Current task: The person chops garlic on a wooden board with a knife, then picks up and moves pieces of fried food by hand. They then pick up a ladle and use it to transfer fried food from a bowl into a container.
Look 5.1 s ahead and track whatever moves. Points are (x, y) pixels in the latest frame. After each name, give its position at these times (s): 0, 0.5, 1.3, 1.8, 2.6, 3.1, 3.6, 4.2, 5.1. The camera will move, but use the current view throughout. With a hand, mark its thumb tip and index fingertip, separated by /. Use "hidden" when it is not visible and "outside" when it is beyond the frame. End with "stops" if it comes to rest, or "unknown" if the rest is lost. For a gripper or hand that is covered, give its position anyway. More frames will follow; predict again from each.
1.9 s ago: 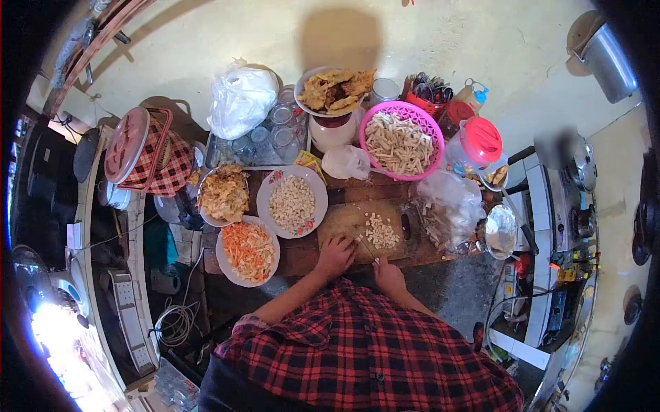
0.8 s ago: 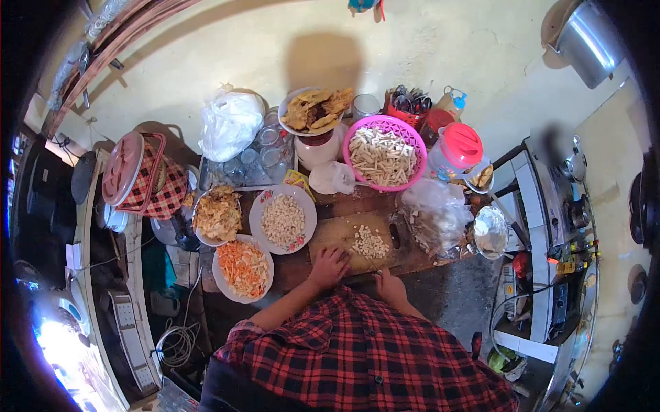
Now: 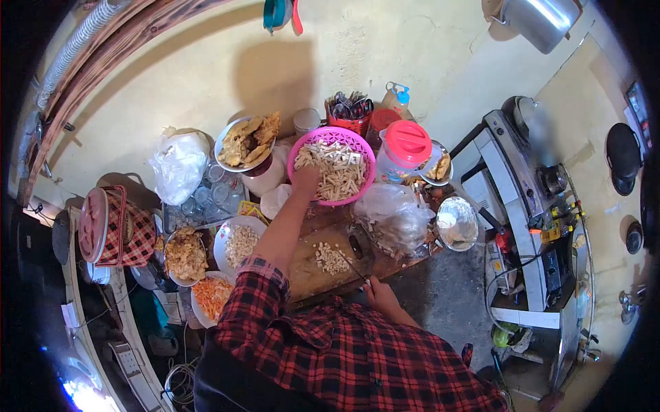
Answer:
kitchen knife: (354, 268) (329, 276) (326, 277) (325, 278) (324, 280) (320, 279) (318, 282) (314, 283) (312, 284)
pale food strip: hidden (313, 230) (308, 275) (306, 276) (306, 276) (306, 277) (303, 281) stops
left hand: (316, 177)/(314, 172) (306, 237)/(305, 231) (306, 283)/(303, 280) stops
right hand: (364, 285)/(371, 284) (345, 288)/(349, 283) (338, 289)/(344, 286) (336, 290)/(343, 286) (333, 294)/(341, 288) (328, 291)/(335, 288) (325, 293)/(333, 289) (322, 293)/(330, 290) (319, 293)/(327, 289)

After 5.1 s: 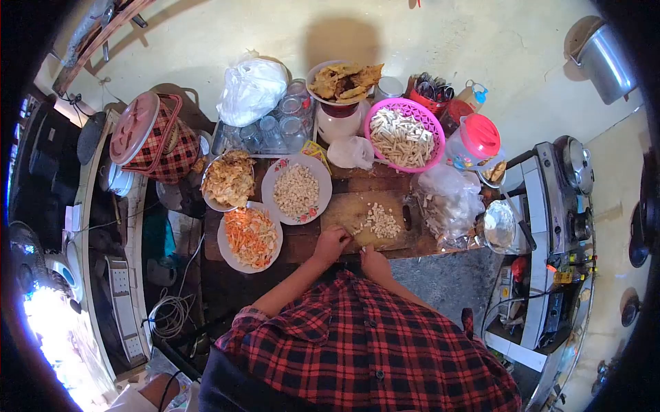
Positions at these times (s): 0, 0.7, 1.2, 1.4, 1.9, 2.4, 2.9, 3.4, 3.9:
kitchen knife: (356, 241) (353, 240) (352, 239) (350, 237) (374, 233) (412, 230) (417, 223) (370, 237) (372, 238)
pale food strip: hidden hidden hidden hidden hidden hidden hidden (352, 202) (360, 228)
left hand: (349, 239)/(346, 236) (347, 240)/(346, 237) (347, 240)/(345, 237) (347, 240)/(345, 236) (359, 234)/(357, 231) (394, 162)/(393, 156) (391, 131)/(392, 129) (349, 207)/(346, 201) (360, 233)/(357, 230)
right hand: (360, 252)/(369, 251) (358, 252)/(366, 251) (357, 252)/(365, 251) (356, 251)/(364, 249) (377, 249)/(384, 250) (413, 244)/(416, 245) (420, 241)/(423, 243) (378, 253)/(384, 251) (378, 254)/(384, 248)

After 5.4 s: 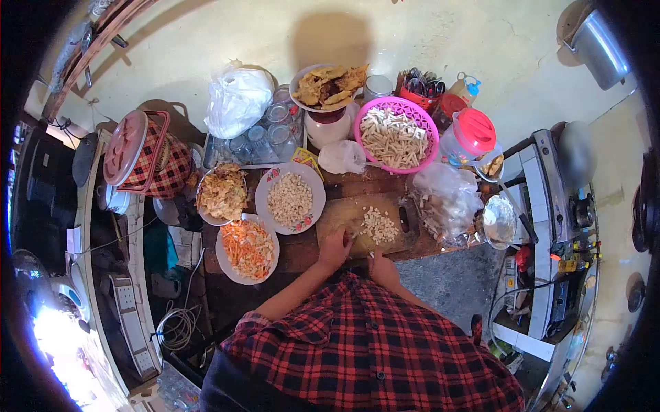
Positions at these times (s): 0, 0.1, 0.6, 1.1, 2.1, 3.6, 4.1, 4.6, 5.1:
kitchen knife: (363, 243) (362, 242) (360, 240) (358, 238) (356, 243) (409, 228) (396, 236) (371, 241) (366, 244)
left hand: (351, 240)/(347, 234) (352, 238)/(347, 233) (352, 239)/(346, 237) (350, 240)/(346, 237) (350, 242)/(344, 238) (392, 140)/(396, 138) (384, 153)/(388, 145) (348, 237)/(346, 233) (354, 237)/(350, 235)
right hand: (369, 257)/(378, 253) (369, 258)/(377, 254) (367, 256)/(375, 254) (364, 253)/(372, 251) (362, 257)/(370, 255) (411, 248)/(416, 250) (400, 251)/(405, 251) (378, 256)/(383, 254) (373, 261)/(381, 257)

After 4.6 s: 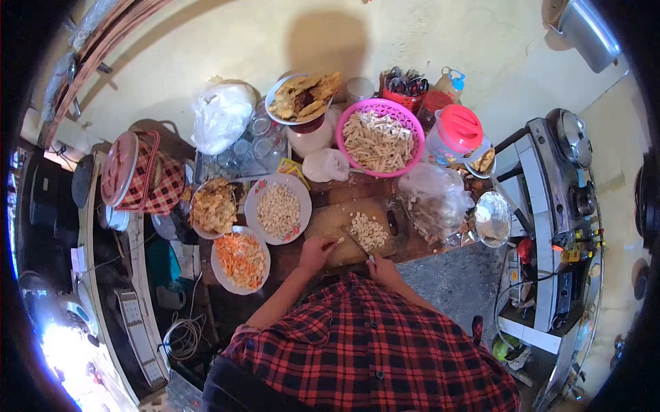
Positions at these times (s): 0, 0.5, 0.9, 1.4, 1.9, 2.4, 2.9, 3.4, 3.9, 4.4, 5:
kitchen knife: (360, 246) (355, 249) (353, 249) (352, 250) (351, 250) (349, 250) (347, 251) (346, 248) (344, 251) stops
right hand: (367, 261)/(373, 258) (363, 267)/(370, 262) (358, 265)/(366, 261) (356, 266)/(364, 263) (356, 265)/(364, 262) (354, 266)/(362, 260) (353, 267)/(362, 259) (351, 264)/(359, 260) stops

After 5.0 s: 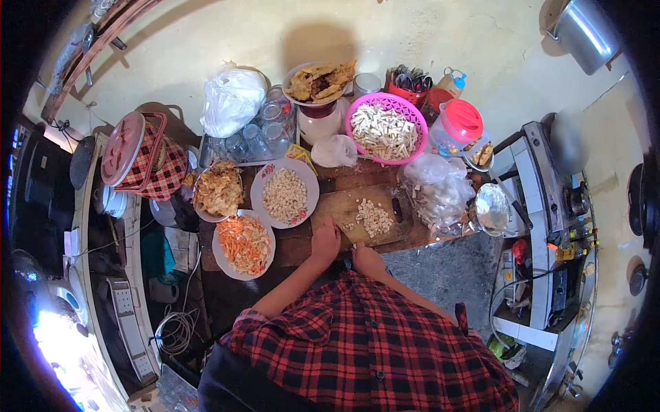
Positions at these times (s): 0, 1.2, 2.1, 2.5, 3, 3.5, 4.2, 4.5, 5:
kitchen knife: (345, 236) (392, 206) stops
black-handled strainer ladle with fried food: (482, 156) (482, 156) (482, 156) (482, 156) (483, 150) (492, 153) (545, 190) (542, 169) (478, 125)
left hand: (336, 231)/(331, 225) (404, 234)/(398, 228) (517, 235)/(517, 243) (536, 218)/(535, 236) (524, 201)/(524, 207) (526, 208)/(524, 213) (545, 275)/(541, 278) (540, 288)/(533, 281) (474, 296)/(474, 277)
right hand: (353, 249)/(361, 246) (431, 275)/(437, 264) (468, 338)/(464, 337) (471, 330)/(468, 333) (474, 321)/(471, 324) (473, 324)/(470, 328) (543, 261)/(528, 265) (546, 268)/(538, 263) (518, 245)/(503, 241)

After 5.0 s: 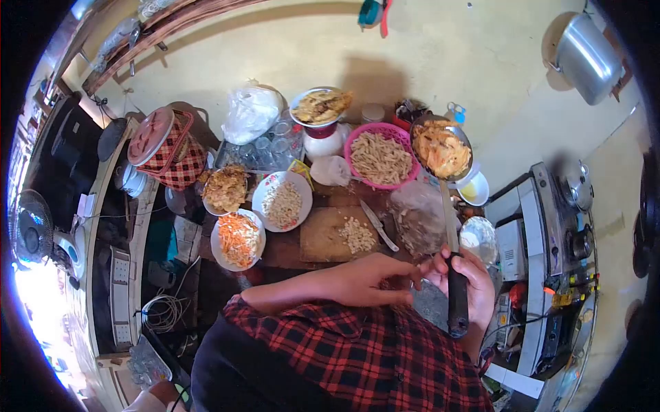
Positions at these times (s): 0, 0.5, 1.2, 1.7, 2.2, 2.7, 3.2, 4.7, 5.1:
kitchen knife: (378, 227) (378, 227) (378, 227) (378, 227) (378, 227) (378, 227) (378, 227) (388, 231) (415, 268)
black-handled strainer ladle with fried food: (442, 148) (385, 157) (444, 142) (507, 177) (487, 182) (480, 183) stops
left hand: (409, 302)/(416, 287) (314, 235)/(321, 226) (328, 238)/(332, 227) (374, 249)/(377, 237) (417, 252)/(419, 242) (426, 250)/(425, 242) (430, 258)/(430, 248) (340, 249)/(341, 241) (378, 168)/(375, 163)
right hand: (460, 258)/(447, 253) (408, 245)/(400, 244) (467, 268)/(459, 264) (519, 250)/(513, 247) (512, 233)/(506, 233) (508, 236)/(503, 237) (503, 234)/(503, 241) (392, 243)/(395, 228) (408, 272)/(416, 266)

